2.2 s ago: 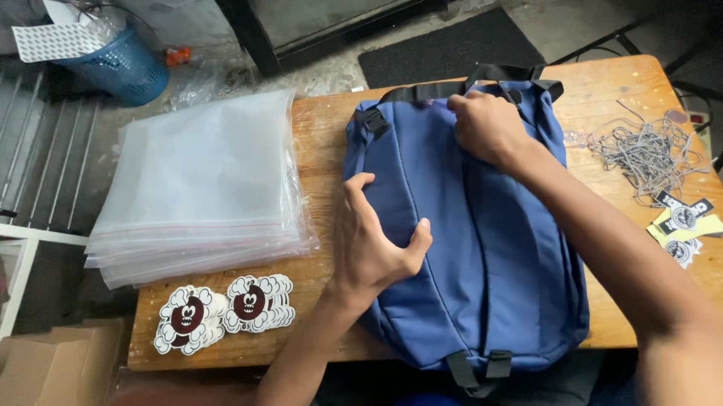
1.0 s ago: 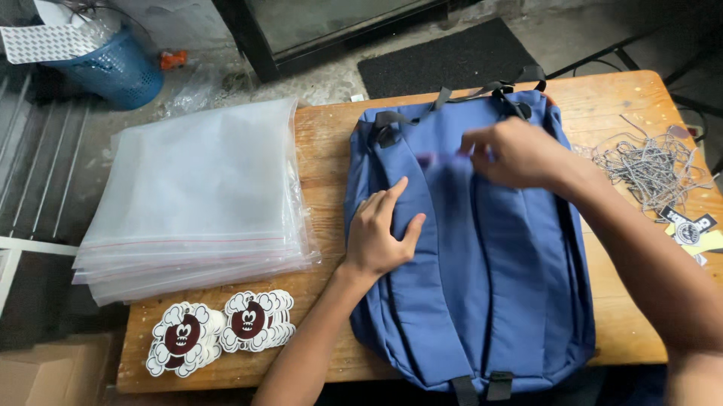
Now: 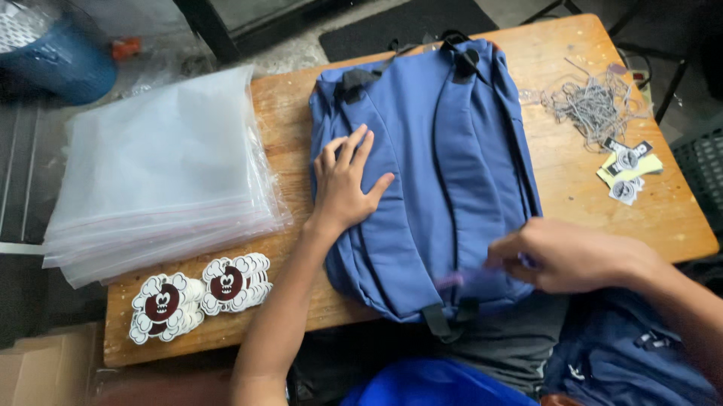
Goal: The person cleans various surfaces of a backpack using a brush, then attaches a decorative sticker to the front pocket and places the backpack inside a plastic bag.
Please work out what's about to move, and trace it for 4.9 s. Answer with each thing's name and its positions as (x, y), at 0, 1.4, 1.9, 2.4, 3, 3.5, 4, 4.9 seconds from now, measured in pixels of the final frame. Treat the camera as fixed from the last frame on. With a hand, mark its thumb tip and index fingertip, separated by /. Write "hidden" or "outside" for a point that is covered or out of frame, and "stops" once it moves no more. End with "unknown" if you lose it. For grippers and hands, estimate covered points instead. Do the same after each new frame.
blue backpack with brown leather panel: (427, 183) (432, 179) (480, 160) (460, 158) (355, 175) (440, 187) (421, 197) (433, 192)
purple toothbrush: (474, 274) (527, 97) (571, 3) (596, 51) (431, 17) (534, 79) (527, 89) (582, 188)
left hand: (391, 177)/(372, 135) (389, 177)/(347, 120) (397, 177)/(365, 132) (395, 177)/(384, 136) (273, 158)/(299, 145) (348, 182)/(362, 168) (365, 177)/(344, 138) (388, 173)/(363, 138)
right hand: (511, 272)/(492, 278) (476, 144)/(519, 127) (494, 114)/(554, 71) (521, 111)/(569, 89) (374, 114)/(410, 86) (471, 122)/(525, 106) (529, 109)/(526, 109) (710, 359)/(656, 338)

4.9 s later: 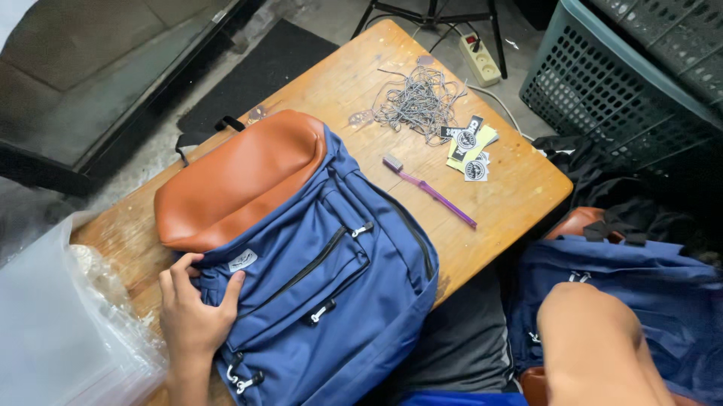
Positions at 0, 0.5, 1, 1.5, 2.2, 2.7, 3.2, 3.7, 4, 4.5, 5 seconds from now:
skull-and-crossbones tag: hidden hidden hidden hidden outside outside outside (244, 249) (252, 261) (255, 268) (255, 268)
thin grey tag string: hidden hidden hidden outside hidden hidden hidden (263, 225) (270, 247) (271, 253) (272, 252)
left hand: (240, 275)/(198, 254) (245, 275)/(206, 256) (243, 274)/(202, 255) (238, 279)/(198, 260) outside outside outside (243, 257)/(238, 252) (253, 269)/(251, 264) (258, 275)/(258, 270) (258, 275)/(257, 271)
right hand: (546, 364)/(505, 356) (504, 151)/(470, 181) (392, 68)/(392, 70) outside outside outside outside (263, 218)/(259, 214) (281, 244)/(276, 250) stops

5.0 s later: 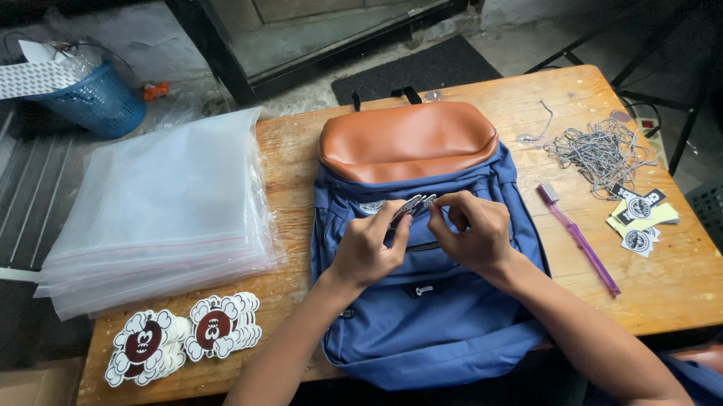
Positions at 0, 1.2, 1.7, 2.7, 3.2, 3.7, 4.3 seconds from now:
skull-and-crossbones tag: (411, 209) (416, 216) (418, 216) (458, 337) (471, 341) (498, 334) (486, 313)
thin grey tag string: (430, 203) (429, 212) (443, 201) (491, 324) (500, 345) (484, 364) hidden
left hand: (409, 216)/(412, 212) (404, 217)/(422, 214) (405, 224)/(419, 218) outside (466, 397)/(463, 404) (463, 360)/(448, 362) (466, 381)/(451, 380)
right hand: (436, 204)/(434, 206) (432, 215)/(423, 210) (457, 191)/(449, 187) (499, 323)/(494, 318) (507, 349)/(494, 349) (497, 392)/(493, 385) (475, 366)/(490, 358)

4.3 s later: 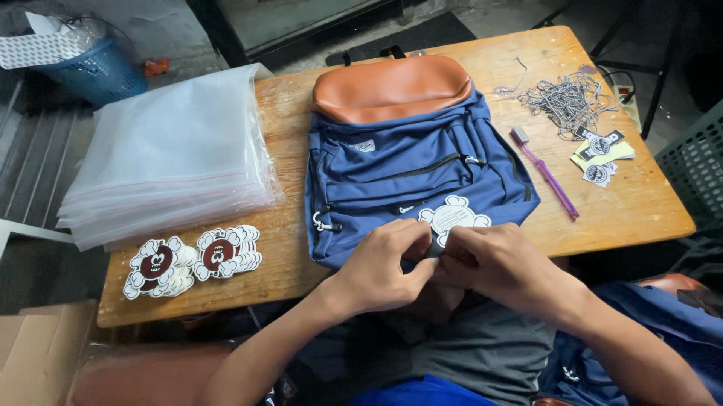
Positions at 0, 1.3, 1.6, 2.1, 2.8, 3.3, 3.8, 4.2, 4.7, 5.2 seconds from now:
skull-and-crossbones tag: (453, 220) (446, 224) (445, 227) (446, 229) (440, 239) (427, 234) (426, 235) (433, 238) (439, 235) (447, 235)
thin grey tag string: hidden hidden (430, 247) (442, 254) (451, 256) (438, 261) (439, 252) (435, 250) (436, 250) (443, 254)
left hand: (430, 260)/(418, 258) (427, 248)/(426, 253) (427, 247)/(431, 246) (438, 252)/(436, 258) (427, 254)/(424, 262) (429, 259)/(426, 264) (412, 271)/(404, 274) (420, 255)/(414, 261) (430, 244)/(426, 247) (436, 251)/(439, 250)
right hand: (443, 266)/(456, 258) (446, 259)/(449, 257) (445, 265)/(453, 260) (455, 269)/(449, 265) (463, 252)/(454, 251) (454, 273)/(438, 271) (456, 264)/(433, 268) (442, 252)/(441, 246) (441, 251)/(442, 238) (448, 251)/(454, 231)

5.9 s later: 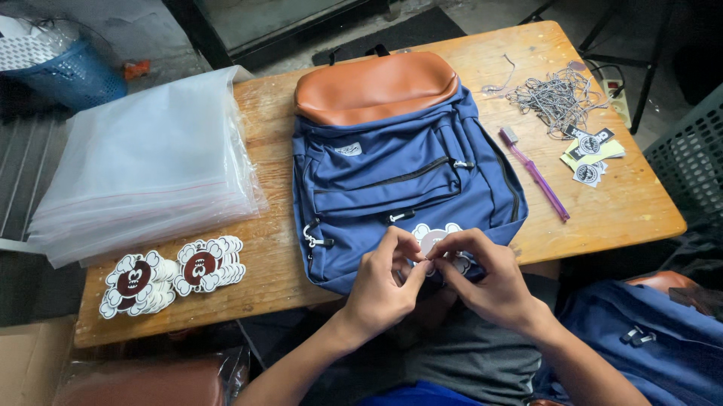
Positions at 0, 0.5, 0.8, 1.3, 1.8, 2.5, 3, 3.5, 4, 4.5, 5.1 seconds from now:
skull-and-crossbones tag: (435, 244) (435, 245) (437, 247) (440, 245) (444, 256) (443, 252) (446, 256) (445, 252) stops
thin grey tag string: (430, 259) (430, 267) (431, 265) (436, 264) (435, 273) (436, 268) (430, 269) (431, 269) (436, 273) stops
left hand: (429, 263)/(417, 252) (424, 266)/(419, 249) (426, 262)/(420, 248) (428, 261)/(435, 260) (423, 274)/(420, 282) (436, 271)/(434, 282) (426, 266)/(424, 276) (429, 266)/(425, 278) (433, 269)/(430, 269) (431, 269)/(430, 272) (430, 265)/(426, 277)
right hand: (438, 261)/(438, 250) (436, 269)/(438, 253) (434, 267)/(441, 262) (449, 267)/(435, 261) (443, 274)/(453, 269) (440, 263)/(447, 276) (432, 268)/(435, 264) (432, 273)/(436, 272) (443, 265)/(441, 265) stops

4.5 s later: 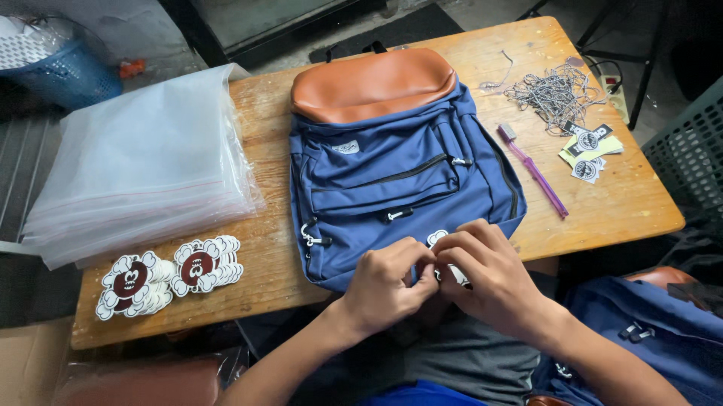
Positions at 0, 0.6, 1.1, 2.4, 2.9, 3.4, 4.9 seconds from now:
blue backpack with brown leather panel: (395, 168) (395, 168) (395, 168) (395, 172) (399, 186) stops
skull-and-crossbones tag: (450, 253) (449, 250) (451, 254) (414, 249) (414, 249) hidden hidden
left hand: (430, 267)/(429, 269) (429, 262)/(425, 275) (423, 266)/(422, 272) (387, 286)/(374, 271) (370, 267)/(363, 264) (362, 174)/(356, 133) (155, 199)/(154, 188)
right hand: (438, 260)/(441, 263) (437, 272)/(436, 261) (441, 265)/(445, 268) (447, 251)/(458, 227) (473, 246)/(481, 247) (418, 167)/(419, 124) (187, 198)/(187, 181)

